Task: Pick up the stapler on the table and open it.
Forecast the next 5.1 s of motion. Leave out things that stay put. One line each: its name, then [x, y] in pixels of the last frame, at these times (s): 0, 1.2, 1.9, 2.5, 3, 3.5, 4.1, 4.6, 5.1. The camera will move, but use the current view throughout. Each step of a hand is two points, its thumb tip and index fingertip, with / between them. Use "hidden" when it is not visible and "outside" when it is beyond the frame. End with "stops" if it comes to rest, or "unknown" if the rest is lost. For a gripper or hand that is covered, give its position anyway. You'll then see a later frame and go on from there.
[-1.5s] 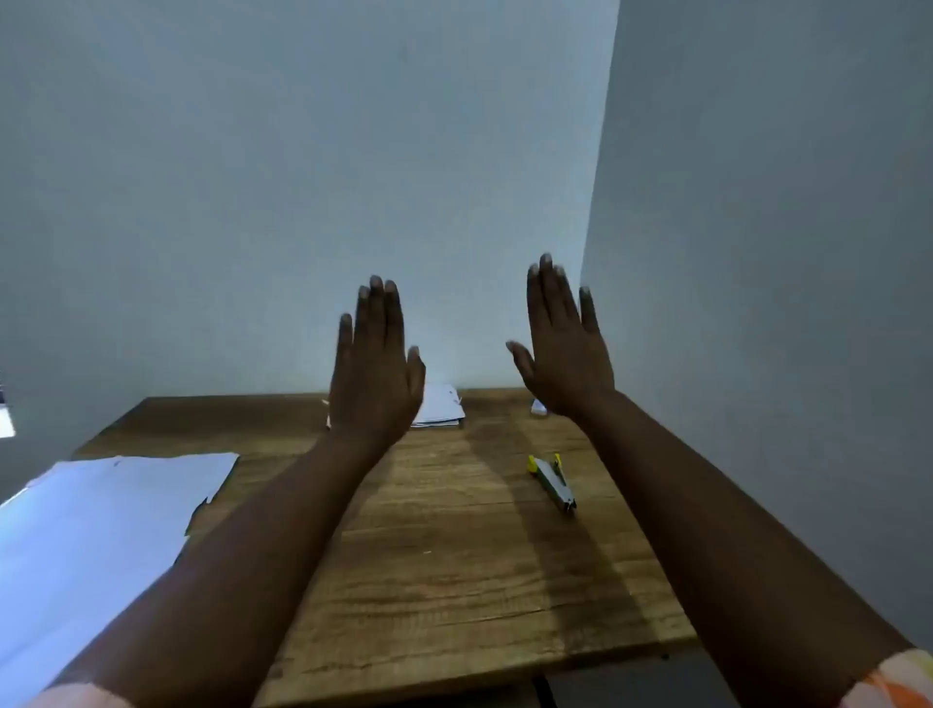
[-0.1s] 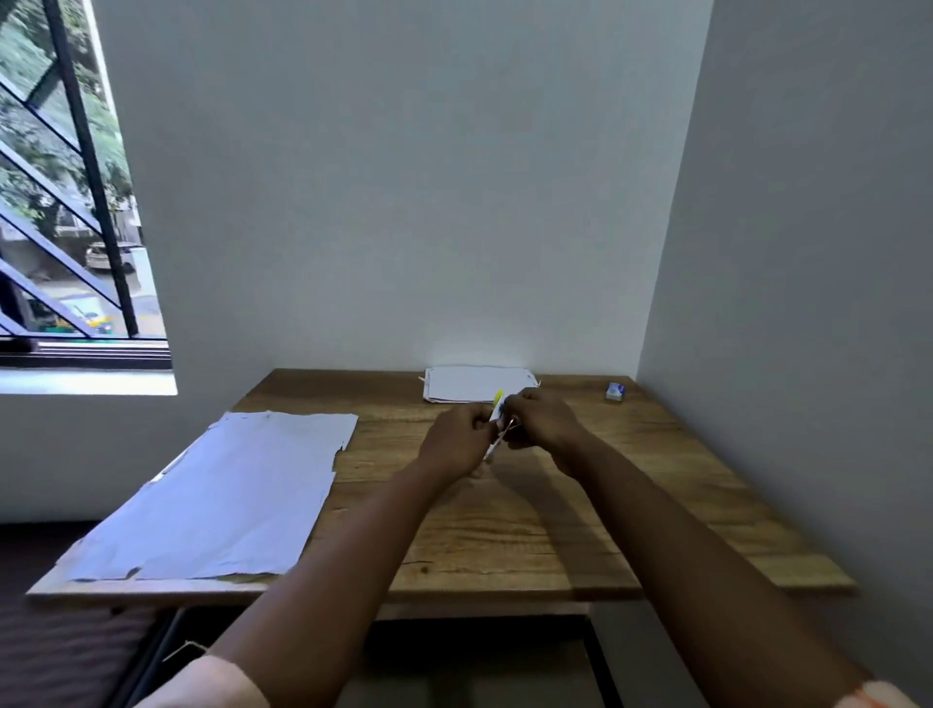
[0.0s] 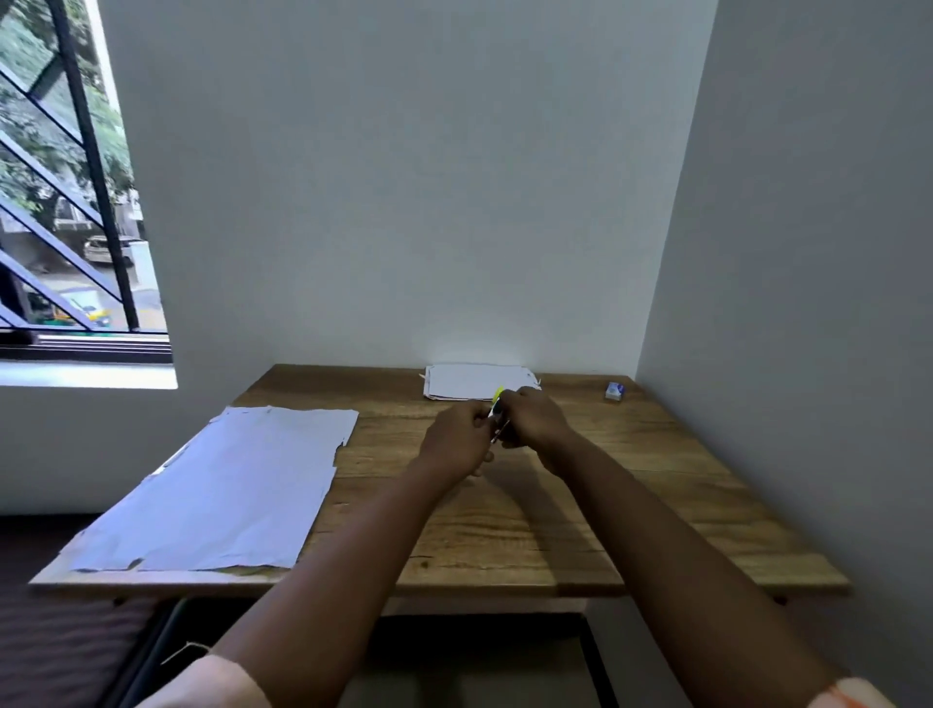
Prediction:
silver stapler with yellow tips: [496, 420] [487, 429] [493, 435] [463, 470] [456, 482] [457, 483] [459, 485] [491, 428] [509, 425]
left hand: [500, 415]/[502, 425] [469, 406]/[471, 439] [506, 401]/[482, 464] [492, 432]/[492, 463] [480, 460]/[490, 474] [471, 467]/[490, 481] [477, 468]/[490, 478] [484, 430]/[479, 422] [485, 463]/[484, 450]
right hand: [503, 402]/[496, 414] [523, 420]/[515, 410] [504, 414]/[495, 411] [505, 425]/[497, 428] [503, 427]/[495, 429] [501, 432]/[493, 435] [501, 446]/[496, 435] [496, 420]/[479, 426] [509, 424]/[495, 430]

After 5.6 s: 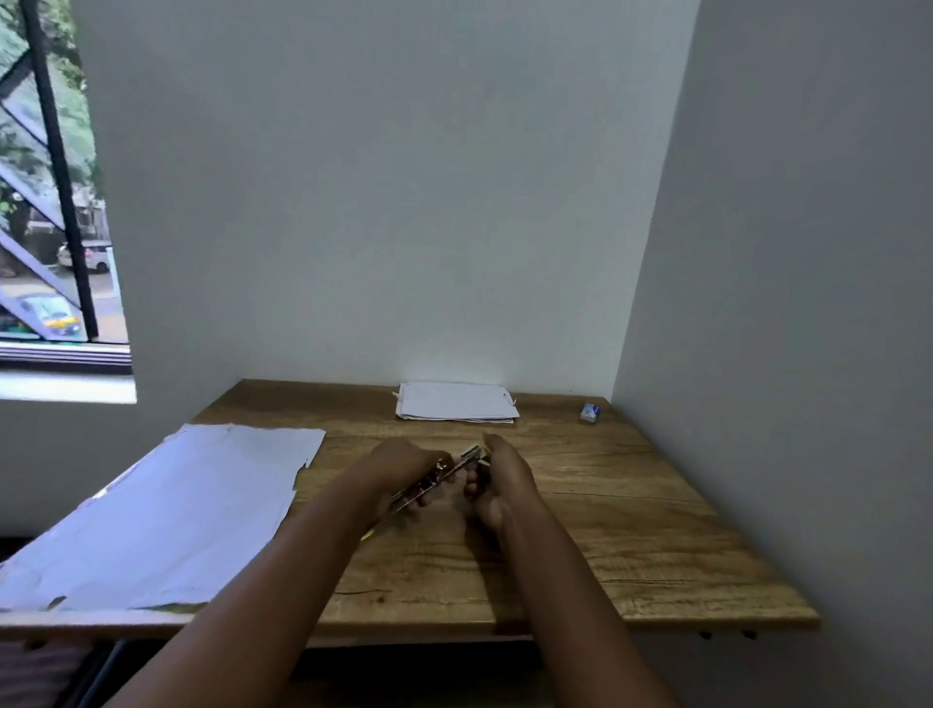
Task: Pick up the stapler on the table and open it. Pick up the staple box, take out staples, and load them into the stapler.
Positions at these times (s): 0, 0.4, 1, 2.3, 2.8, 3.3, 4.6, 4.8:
silver stapler with yellow tips: [433, 479] [439, 479] [440, 469] hidden hidden [469, 511] stops
small blue and white staple box: [589, 413] [589, 413] [589, 413] [592, 403] [583, 410] [522, 425] [474, 471] [470, 470]
left hand: [451, 460]/[451, 485] [431, 467]/[421, 497] [432, 428]/[420, 496] [567, 403]/[561, 403] [590, 420]/[587, 404] [538, 433]/[525, 418] [481, 496]/[472, 463] [473, 497]/[467, 462]
right hand: [480, 442]/[471, 452] [454, 447]/[459, 457] [456, 444]/[452, 459] [588, 411]/[588, 414] [580, 406]/[584, 412] [528, 423]/[530, 431] [515, 448]/[514, 418] [512, 435]/[495, 415]

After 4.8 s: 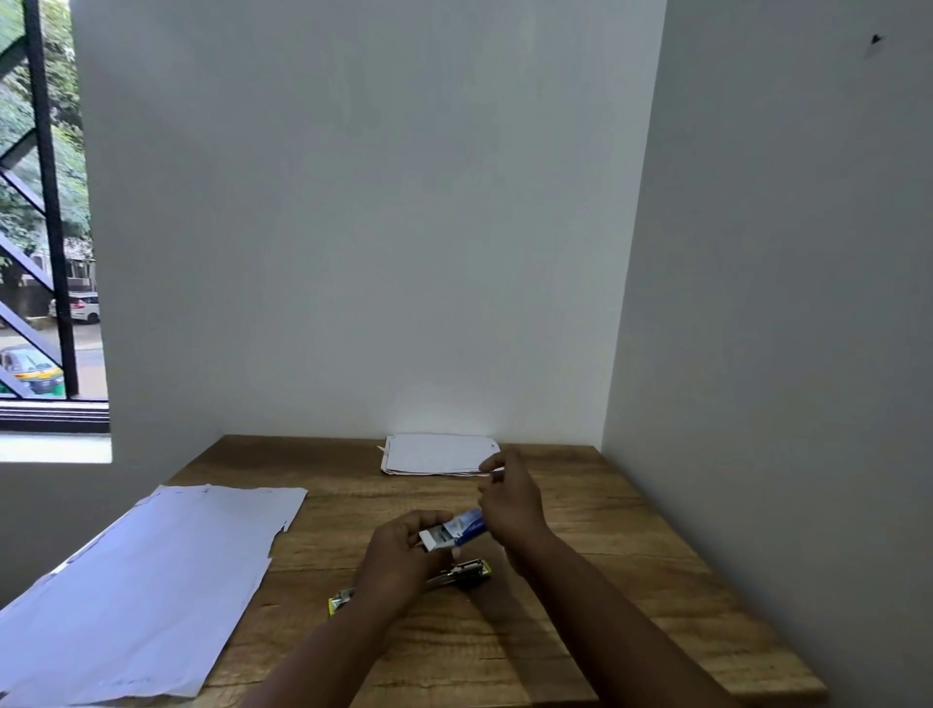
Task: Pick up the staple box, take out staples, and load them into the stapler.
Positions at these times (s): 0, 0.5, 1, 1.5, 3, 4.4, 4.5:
small blue and white staple box: [455, 530] [444, 545] [433, 545] [431, 535] [434, 542] [443, 535] [442, 535]
left hand: [459, 560]/[452, 521] [461, 568]/[451, 530] [446, 564]/[452, 520] [453, 554]/[443, 499] [453, 557]/[423, 488] [453, 550]/[416, 488] [449, 548]/[410, 487]
right hand: [498, 491]/[481, 470] [453, 534]/[454, 532] [438, 534]/[455, 541] [449, 526]/[452, 533] [440, 534]/[454, 548] [438, 495]/[431, 489] [445, 506]/[434, 502]

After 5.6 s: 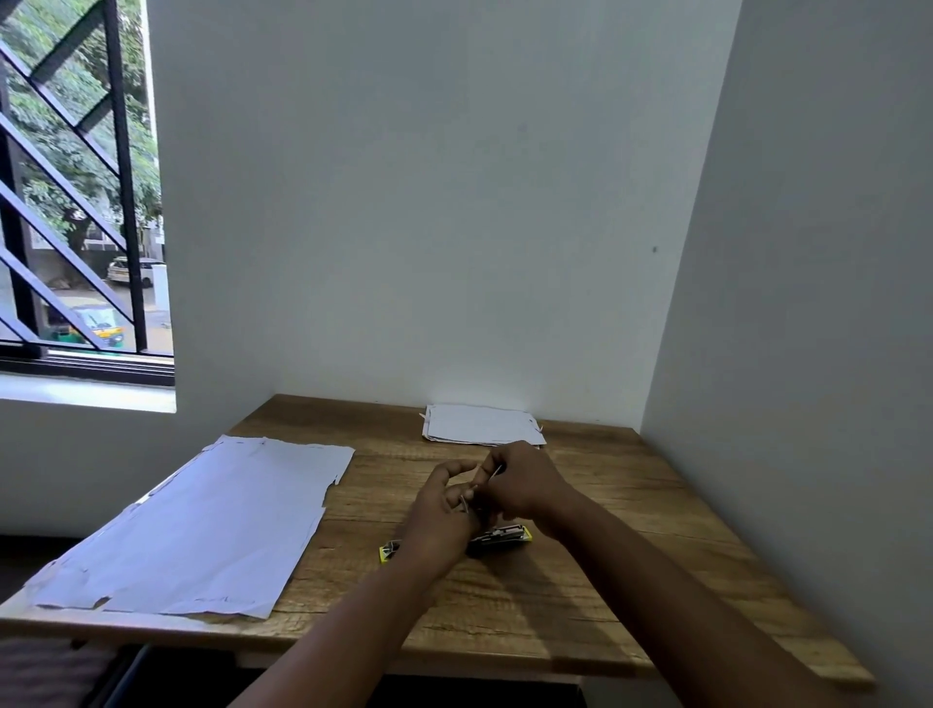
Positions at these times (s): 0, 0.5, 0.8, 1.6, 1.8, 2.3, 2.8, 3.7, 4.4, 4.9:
silver stapler with yellow tips: [484, 539] [484, 539] [484, 539] [484, 539] [484, 539] [484, 539] [484, 539] [532, 530] [512, 501] [508, 523]
small blue and white staple box: [472, 504] [476, 505] [492, 494] [464, 489] [459, 488] [457, 470] [482, 474] [590, 531] stops
left hand: [489, 522]/[481, 470] [496, 522]/[482, 471] [483, 513]/[471, 463] [439, 481]/[432, 444] [435, 479]/[434, 447] [439, 444]/[426, 437] [479, 466]/[472, 459] [504, 546]/[481, 525] [512, 503]/[491, 507] [512, 494]/[479, 546]
right hand: [473, 493]/[478, 488] [482, 485]/[484, 482] [527, 481]/[522, 477] [493, 475]/[470, 487] [480, 462]/[461, 483] [476, 454]/[473, 463] [486, 460]/[497, 472] [569, 547]/[583, 512] [509, 493]/[504, 501] [499, 509]/[493, 519]

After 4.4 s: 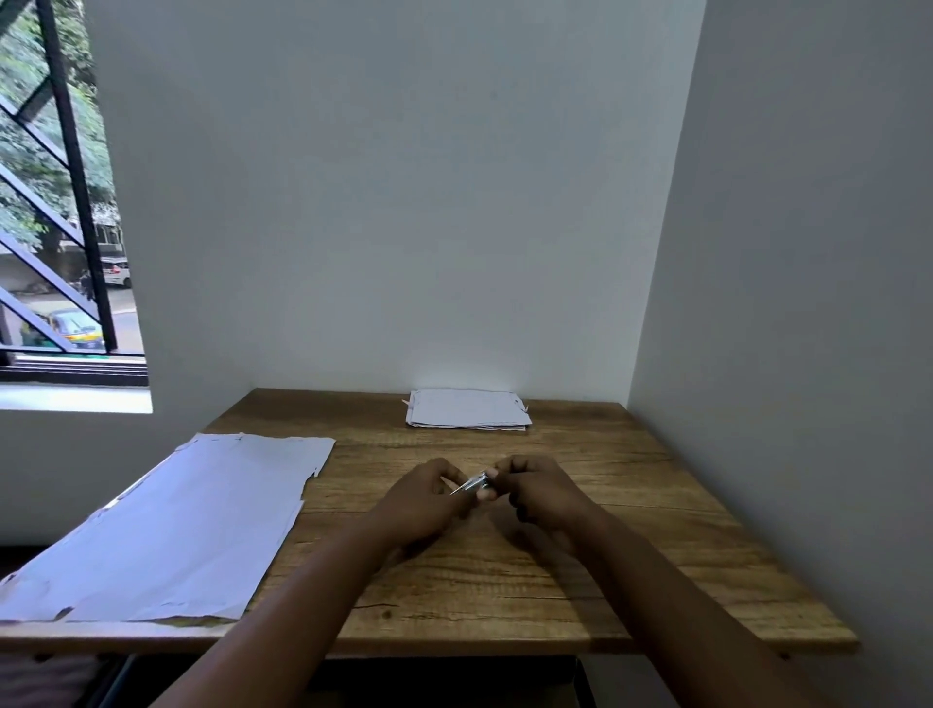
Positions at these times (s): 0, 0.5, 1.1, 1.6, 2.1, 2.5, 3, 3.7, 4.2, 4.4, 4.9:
silver stapler with yellow tips: [468, 486] [464, 509] [390, 537] [385, 535] [364, 548] stops
left hand: [491, 485]/[471, 491] [492, 477]/[460, 531] [438, 504]/[460, 509] [432, 532]/[432, 510] [430, 532]/[432, 512] [432, 533]/[433, 513] [433, 532]/[437, 510] [432, 533]/[437, 512] stops
right hand: [489, 475]/[484, 484] [480, 492]/[474, 502] [457, 483]/[470, 502] [489, 486]/[496, 490] [453, 496]/[450, 487] [456, 496]/[452, 489] [452, 502]/[446, 495] [443, 500]/[442, 494] [438, 498]/[440, 493] [457, 500]/[451, 487] [456, 497]/[450, 485]

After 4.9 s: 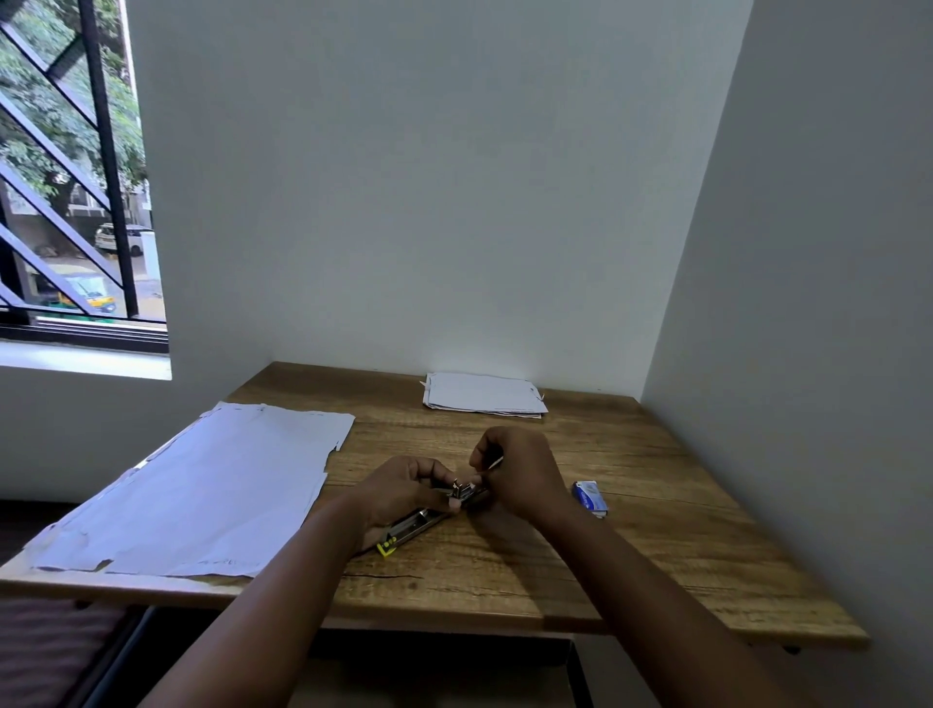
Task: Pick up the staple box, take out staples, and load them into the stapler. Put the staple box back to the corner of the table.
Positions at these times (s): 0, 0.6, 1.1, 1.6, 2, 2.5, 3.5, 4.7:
silver stapler with yellow tips: [429, 515] [429, 514] [432, 515] [440, 511] [450, 484] [449, 456] [480, 482] [460, 513]
small blue and white staple box: [589, 498] [589, 498] [589, 498] [589, 498] [589, 498] [589, 498] hidden [616, 440]
left hand: [455, 517]/[459, 498] [454, 512]/[457, 495] [456, 514]/[462, 496] [463, 497]/[457, 462] [460, 477]/[466, 461] [453, 475]/[469, 466] [489, 510]/[485, 498] [610, 442]/[592, 433]
right hand: [479, 479]/[474, 466] [484, 481]/[475, 469] [493, 492]/[483, 483] [514, 473]/[497, 452] [466, 480]/[469, 435] [468, 451]/[477, 424] [501, 497]/[491, 472] [608, 463]/[613, 449]

